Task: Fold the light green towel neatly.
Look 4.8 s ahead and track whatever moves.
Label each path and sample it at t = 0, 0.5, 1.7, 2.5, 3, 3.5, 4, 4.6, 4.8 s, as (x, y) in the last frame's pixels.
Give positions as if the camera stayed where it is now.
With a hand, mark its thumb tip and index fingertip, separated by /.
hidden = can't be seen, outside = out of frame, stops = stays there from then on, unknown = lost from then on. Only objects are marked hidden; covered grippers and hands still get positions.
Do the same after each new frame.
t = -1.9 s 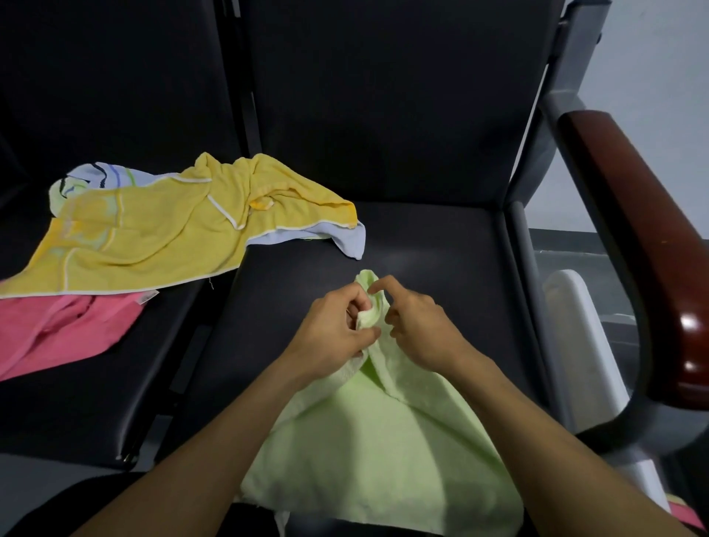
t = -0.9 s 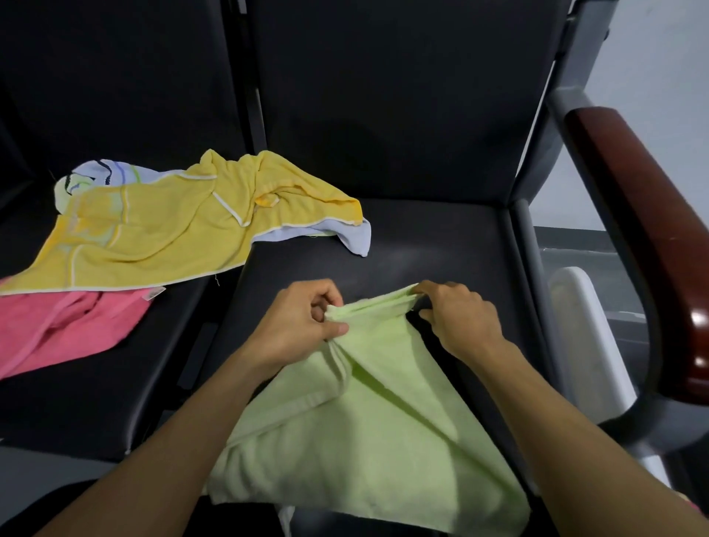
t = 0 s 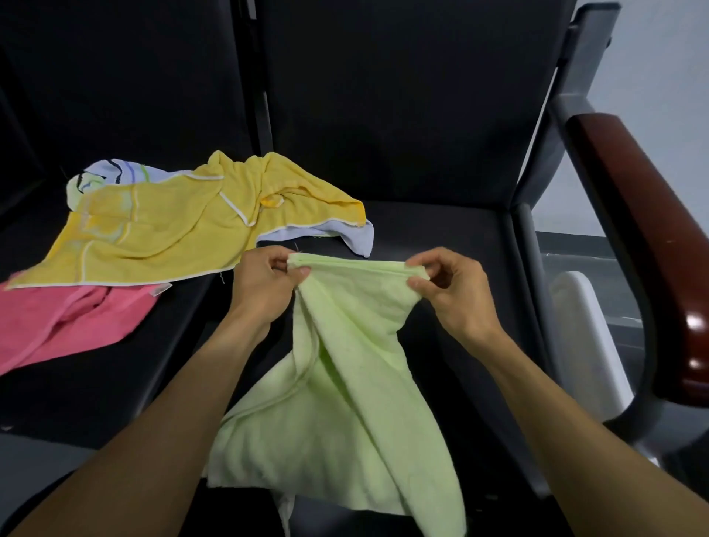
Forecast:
light green towel: (349, 387) (326, 347) hidden (370, 457) (374, 403) (368, 411) (368, 402) (375, 374) (376, 356)
left hand: (307, 268)/(304, 265) (261, 171)/(269, 173) (165, 127)/(170, 152) (307, 280)/(313, 293) (344, 272)/(347, 288) (333, 322)/(327, 307) (337, 321)/(342, 304) (336, 350)/(349, 314) (334, 352)/(346, 308)
right hand: (409, 278)/(407, 266) (447, 184)/(459, 209) (686, 100)/outside (468, 289)/(474, 309) (447, 278)/(454, 301) (416, 343)/(430, 322) (420, 342)/(409, 312) (422, 366)/(406, 318) (423, 368)/(409, 313)

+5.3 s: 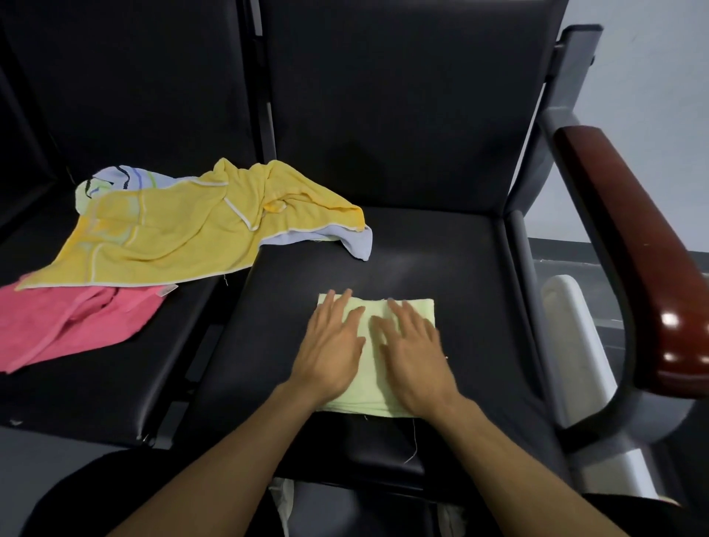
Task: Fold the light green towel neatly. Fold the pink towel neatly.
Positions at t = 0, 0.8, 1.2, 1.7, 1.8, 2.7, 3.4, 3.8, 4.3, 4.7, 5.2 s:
light green towel: (373, 354) (388, 340) (417, 258) (419, 238) stops
yellow towel: (191, 226) (191, 226) (191, 226) (191, 226) (191, 226) (190, 230) (163, 234) (161, 231) (128, 235) stops
light blue towel: (341, 237) (341, 237) (341, 237) (341, 237) (341, 237) (341, 237) (289, 207) (281, 212) (248, 210) (227, 198) (242, 209)
left hand: (361, 331)/(360, 299) (378, 344)/(368, 302) (410, 265)/(399, 233) (409, 241)/(402, 212) (394, 247)/(394, 223) (313, 265)/(308, 236) (217, 245)/(221, 225) (209, 242)/(202, 220) (204, 242)/(129, 204) (214, 210)/(242, 222) (244, 218)/(247, 215)
right hand: (388, 341)/(379, 312) (392, 343)/(402, 306) (421, 260)/(435, 230) (426, 237)/(437, 214) (427, 236)/(429, 213) (337, 194)/(329, 192) (308, 240)/(316, 210) (304, 243)/(312, 243) (284, 228)/(292, 235) (234, 234)/(235, 233) (291, 226)/(283, 217)

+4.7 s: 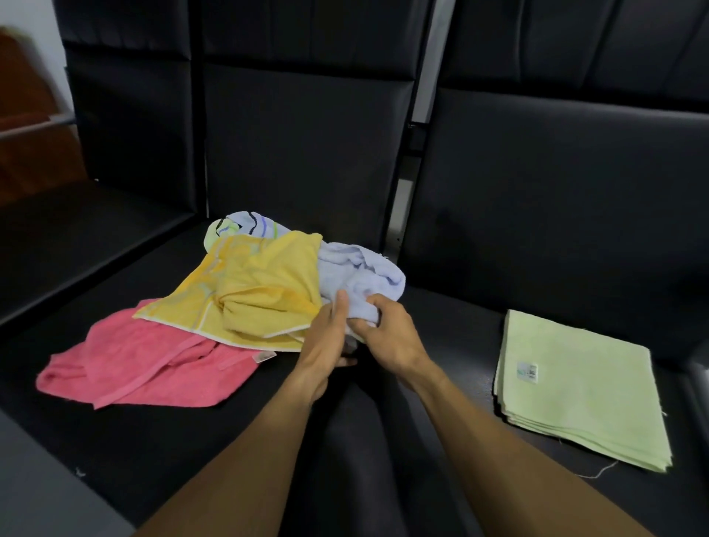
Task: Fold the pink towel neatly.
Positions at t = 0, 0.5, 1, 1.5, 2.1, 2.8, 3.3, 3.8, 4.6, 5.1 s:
pink towel: (150, 363) (150, 363) (150, 363) (148, 359) (231, 334) (329, 244) (507, 432) (472, 441) (464, 427) (478, 451)
light blue towel: (359, 279) (363, 289) (419, 329) stops
left hand: (342, 288)/(362, 304) (369, 304)/(367, 296) (287, 334)/(269, 305) (219, 347)/(199, 317) (146, 306)/(153, 311) (314, 280)/(308, 299) (571, 432)/(545, 473) (506, 400)/(501, 402) (471, 368)/(483, 375) (568, 450)/(566, 443)
right hand: (355, 319)/(355, 318) (413, 320)/(404, 306) (345, 348)/(337, 314) (261, 344)/(261, 291) (215, 352)/(217, 305) (319, 290)/(307, 291) (564, 501)/(570, 524) (653, 489)/(622, 474) (594, 437)/(629, 492) (611, 427)/(609, 453)

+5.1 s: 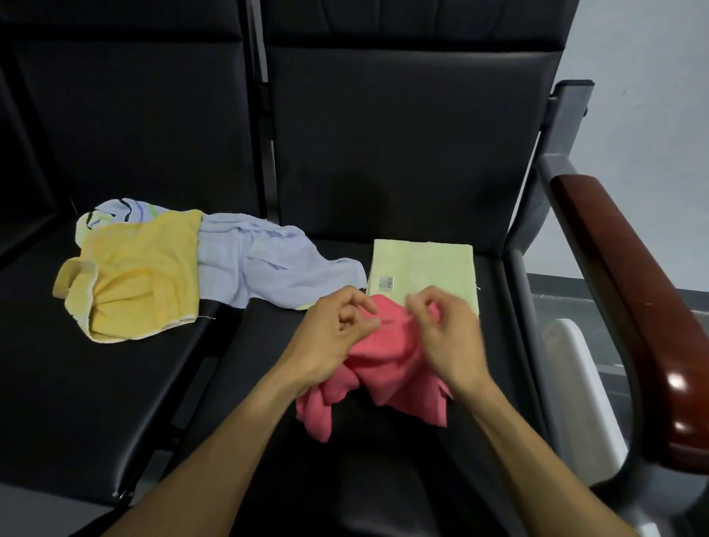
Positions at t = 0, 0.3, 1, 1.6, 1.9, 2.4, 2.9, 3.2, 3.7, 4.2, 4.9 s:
pink towel: (382, 360) (381, 363) (386, 356) (390, 369) (393, 359) (392, 363) (385, 373) (392, 361) (397, 355) (388, 377) (384, 370)
left hand: (379, 321)/(378, 317) (379, 324)/(379, 318) (331, 307)/(357, 311) (378, 314)/(376, 321) (352, 310)/(361, 321) (341, 310)/(364, 314) (372, 309)/(376, 319) (385, 321)/(372, 308) (361, 336)/(386, 305) (360, 303)/(362, 308) (367, 309)/(374, 314)
right hand: (407, 298)/(405, 315) (370, 337)/(379, 346) (383, 318)/(401, 291) (377, 317)/(388, 333) (388, 311)/(397, 298) (377, 331)/(395, 292) (352, 350)/(364, 322) (399, 299)/(405, 329) (421, 293)/(396, 311) (372, 322)/(366, 303) (391, 317)/(388, 307)

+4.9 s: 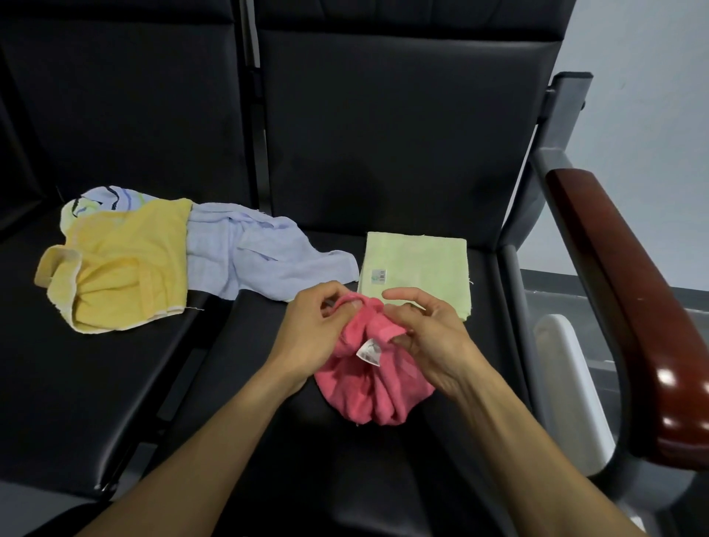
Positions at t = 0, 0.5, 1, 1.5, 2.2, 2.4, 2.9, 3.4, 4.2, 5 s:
pink towel: (373, 363) (374, 364) (371, 369) (357, 348) (323, 345) (328, 345) (327, 346) (324, 346) (323, 344) (334, 327)
left hand: (357, 301)/(365, 307) (359, 297)/(367, 301) (374, 299)/(375, 316) (309, 288)/(322, 292) (229, 285)/(243, 290) (224, 289)/(237, 295) (216, 290)/(228, 297) (209, 290)/(223, 297) (209, 288)/(221, 298) (171, 247)/(182, 257)
right hand: (381, 310)/(379, 299) (377, 309)/(372, 309) (370, 302)/(377, 314) (372, 313)/(383, 331) (396, 329)/(417, 345) (405, 316)/(453, 338) (451, 325)/(462, 335) (454, 332)/(466, 335) (462, 319)/(477, 328) (523, 265)/(521, 289)

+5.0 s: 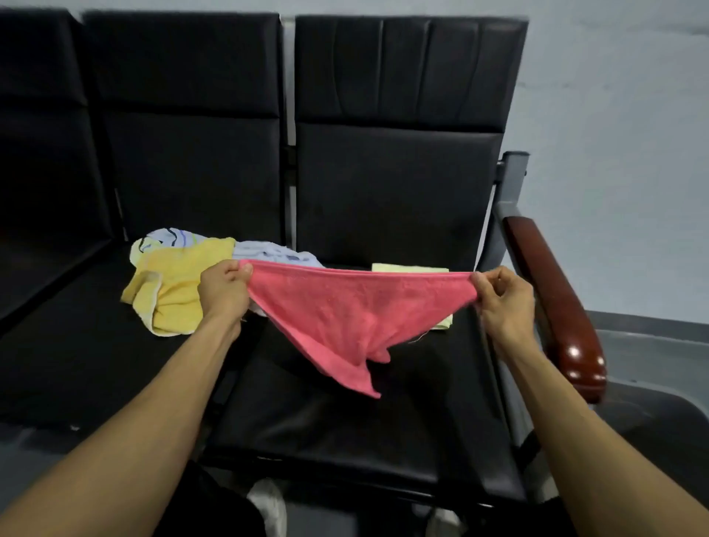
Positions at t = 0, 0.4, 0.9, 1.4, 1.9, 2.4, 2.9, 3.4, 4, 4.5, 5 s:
pink towel: (354, 316) (382, 297) (354, 313) (377, 371) (376, 403) (374, 406) (378, 420) (380, 421) (380, 422) (380, 423) (361, 420)
left hand: (247, 264)/(255, 271) (212, 169)/(219, 170) (159, 143)/(167, 145) (135, 190)/(154, 200) (252, 279)/(258, 280) (296, 304)/(300, 310) (357, 326)/(355, 330) (371, 339)/(371, 335) (372, 351)/(368, 341) (375, 357)/(371, 346) (332, 341)/(331, 334)
right hand: (473, 274)/(473, 289) (582, 172)/(579, 194) (634, 167)/(638, 197) (683, 193)/(657, 218) (514, 287)/(509, 298) (459, 303)/(455, 315) (402, 314)/(402, 324) (381, 331)/(380, 329) (394, 338)/(385, 321) (388, 353)/(380, 344) (398, 352)/(401, 348)

